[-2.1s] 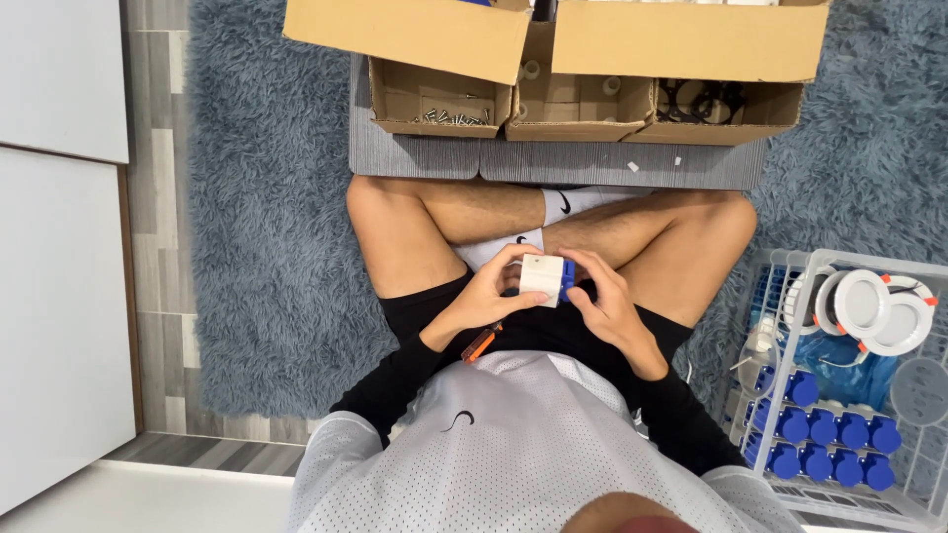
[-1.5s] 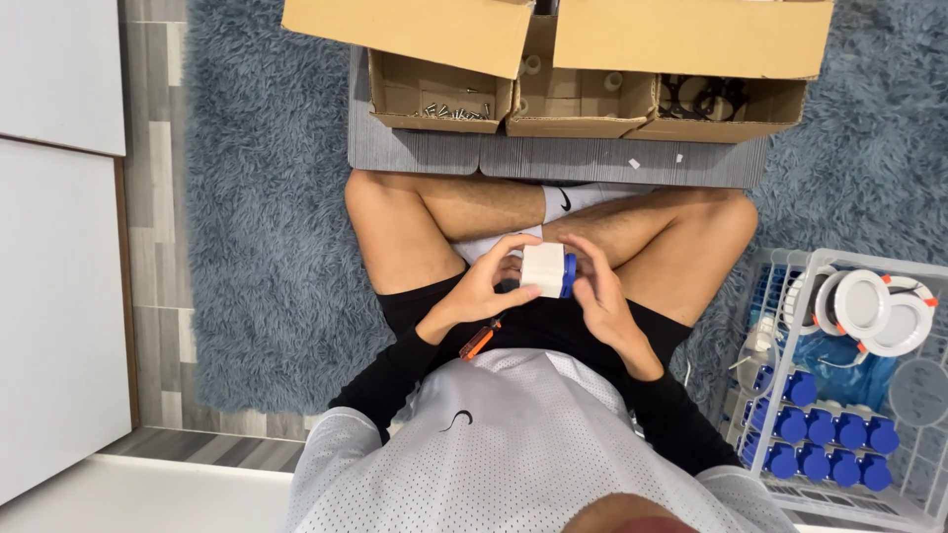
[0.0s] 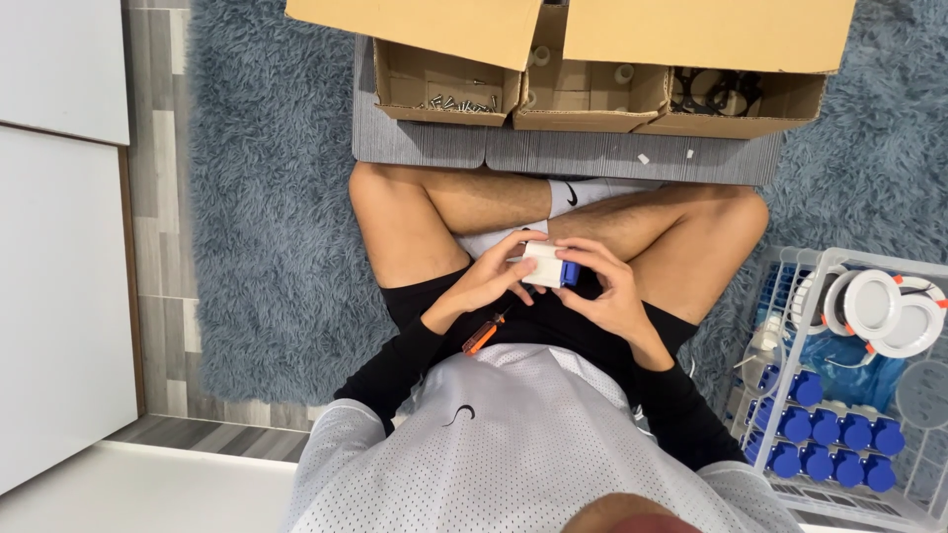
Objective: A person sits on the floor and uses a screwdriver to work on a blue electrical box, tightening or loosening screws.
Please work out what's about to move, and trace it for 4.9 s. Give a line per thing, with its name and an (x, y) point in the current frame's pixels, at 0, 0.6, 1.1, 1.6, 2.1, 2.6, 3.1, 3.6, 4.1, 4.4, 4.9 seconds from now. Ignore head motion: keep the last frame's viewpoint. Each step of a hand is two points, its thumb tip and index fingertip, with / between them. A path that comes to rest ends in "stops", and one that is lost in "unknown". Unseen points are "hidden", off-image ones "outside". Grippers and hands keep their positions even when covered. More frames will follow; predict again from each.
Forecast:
left hand: (532, 262)/(546, 235) (542, 273)/(543, 226) (547, 284)/(549, 234) (543, 272)/(546, 226) (553, 291)/(553, 232) (540, 264)/(551, 232) (554, 287)/(557, 242) (538, 261)/(556, 233) (557, 295)/(566, 242) (553, 282)/(554, 222) (556, 292)/(560, 238)
right hand: (549, 293)/(556, 251) (557, 282)/(568, 237) (581, 263)/(572, 229) (558, 282)/(574, 227) (572, 268)/(574, 221) (548, 288)/(565, 239) (577, 262)/(571, 228) (556, 291)/(569, 246) (577, 271)/(579, 231) (561, 295)/(582, 236) (574, 274)/(576, 228)

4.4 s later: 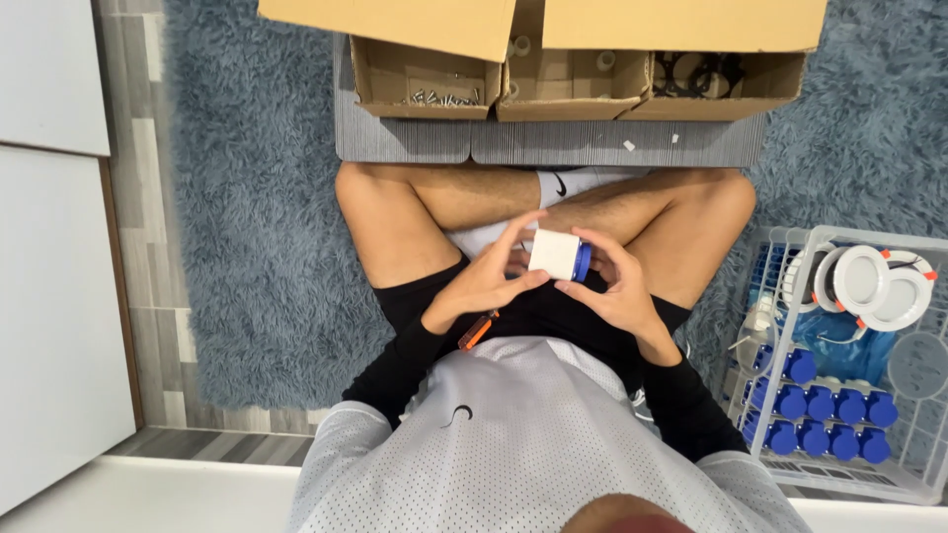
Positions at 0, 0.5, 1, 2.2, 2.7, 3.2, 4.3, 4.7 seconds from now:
assembled white socket box with blue lid: (560, 256) (554, 259) (555, 259) (576, 252) (730, 278) (876, 373) (814, 361) (814, 361)
left hand: (547, 276)/(545, 214) (550, 286)/(552, 231) (545, 265)/(552, 223) (565, 284)/(571, 234) (573, 256)/(583, 218) (507, 193)/(491, 171) (482, 160)/(472, 153) (496, 156)/(472, 161)
right hand: (555, 288)/(574, 228) (567, 266)/(568, 220) (549, 286)/(560, 238) (586, 274)/(586, 224) (713, 293)/(752, 258) (864, 358)/(895, 361) (736, 214)/(749, 191) (654, 194)/(672, 178)

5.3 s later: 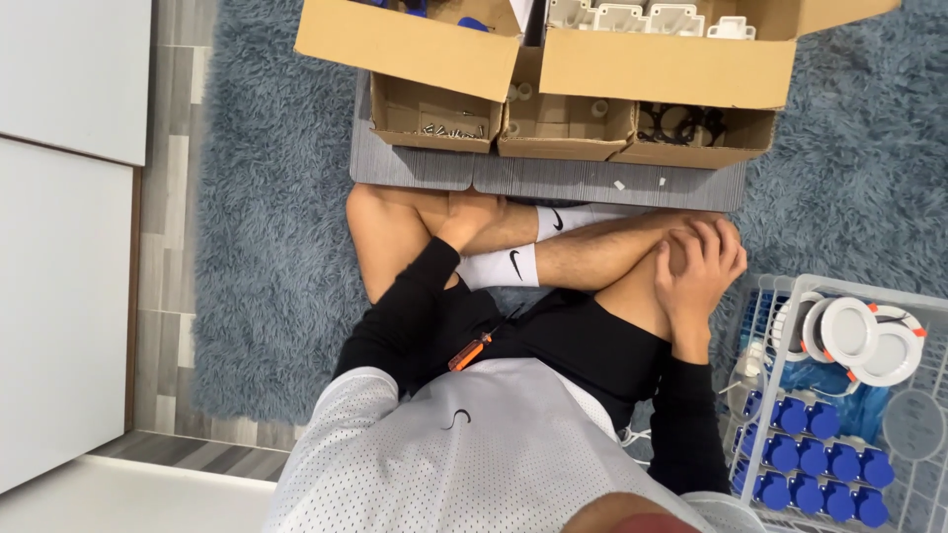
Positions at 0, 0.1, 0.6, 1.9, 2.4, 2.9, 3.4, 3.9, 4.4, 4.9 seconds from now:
blue socket cover with black terminal core: hidden hidden hidden outside (450, 46) (459, 118) (470, 201) (490, 209) (513, 190) (518, 187)
left hand: (509, 192)/(491, 197) (498, 189)/(490, 198) (502, 199)/(493, 206) outside unknown
right hand: (659, 235)/(669, 229) (661, 236)/(669, 231) (660, 235)/(668, 231) (668, 237)/(673, 234) (664, 234)/(666, 235) (678, 235)/(680, 230) (681, 153)/(680, 154) (665, 127)/(686, 144) (660, 125)/(677, 129) (664, 132)/(670, 124)

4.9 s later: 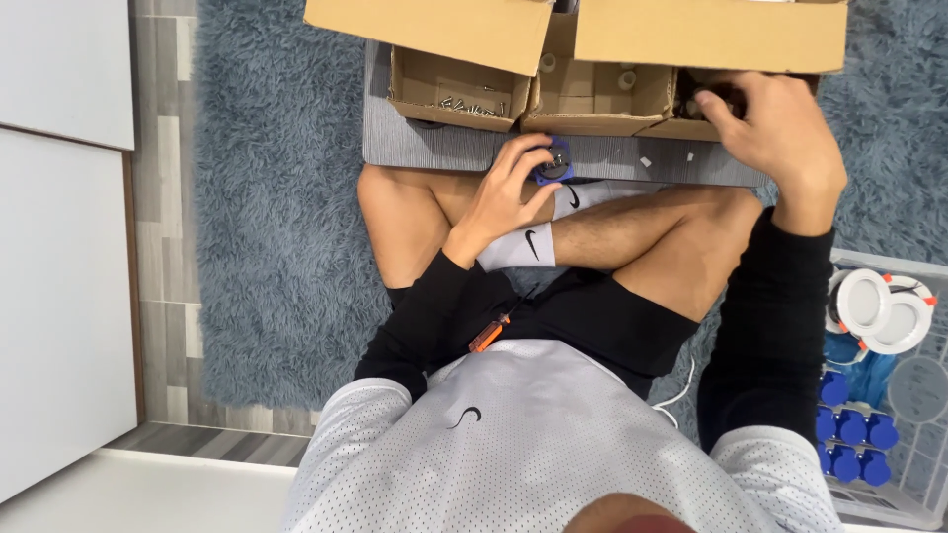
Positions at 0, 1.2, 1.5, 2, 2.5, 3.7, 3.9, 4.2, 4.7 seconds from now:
black rubber gasket: hidden (726, 91) (756, 100) (651, 209) (580, 232) (559, 157) stops
left hand: (559, 184)/(552, 159) (553, 180)/(551, 150) (552, 180)/(550, 149) (562, 207)/(559, 173) (568, 239)/(576, 227) (543, 179)/(547, 172) (542, 179)/(548, 173) (543, 178)/(548, 172) (544, 171)/(548, 171)
right hand: (714, 99)/(718, 89) (708, 89)/(717, 69) (741, 91)/(744, 81) (676, 206)/(664, 199) (599, 227)/(599, 208) (575, 171)/(575, 167) stops

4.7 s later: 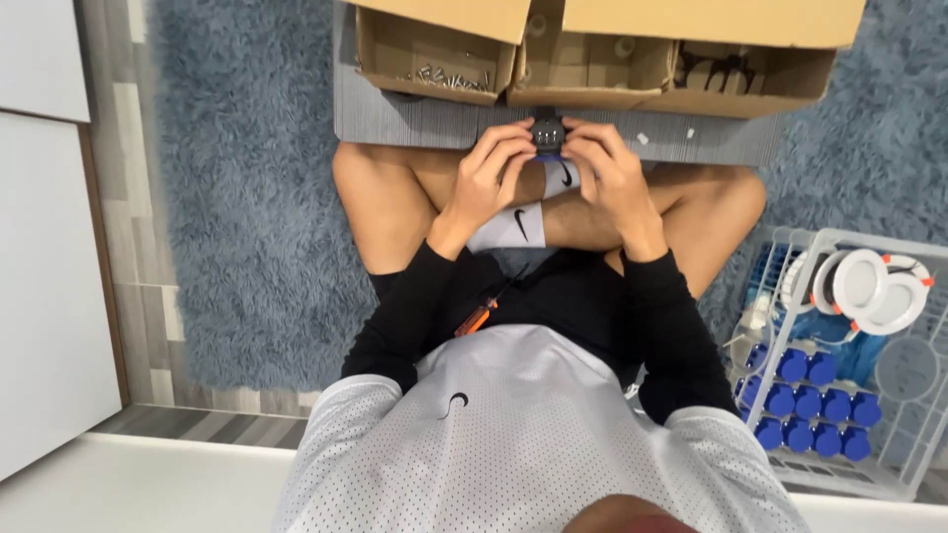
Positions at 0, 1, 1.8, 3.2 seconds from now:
blue socket cover with black terminal core: (548, 136) (544, 141) (549, 181) (555, 241)
black rubber gasket: (548, 132) (544, 138) (549, 181) (555, 240)
left hand: (531, 147)/(535, 147) (547, 162)/(529, 126) (543, 199)/(537, 159) (542, 231)/(546, 226)
right hand: (565, 142)/(565, 144) (562, 156)/(558, 157) (577, 167)/(569, 155) (573, 226)/(574, 219)

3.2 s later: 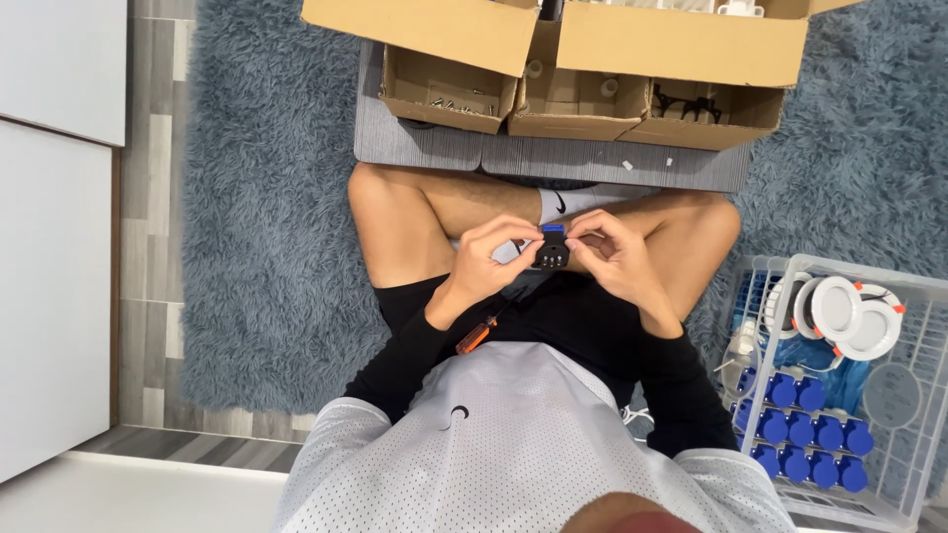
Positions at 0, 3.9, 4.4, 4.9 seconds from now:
blue socket cover with black terminal core: (551, 249) (485, 222) (480, 227) (477, 222)
black rubber gasket: (551, 252) (488, 223) (483, 227) (480, 222)
white plastic socket housing: (741, 9) hidden hidden outside
left hand: (539, 242)/(543, 237) (472, 228)/(475, 193) (467, 231)/(471, 196) (465, 228)/(467, 193)

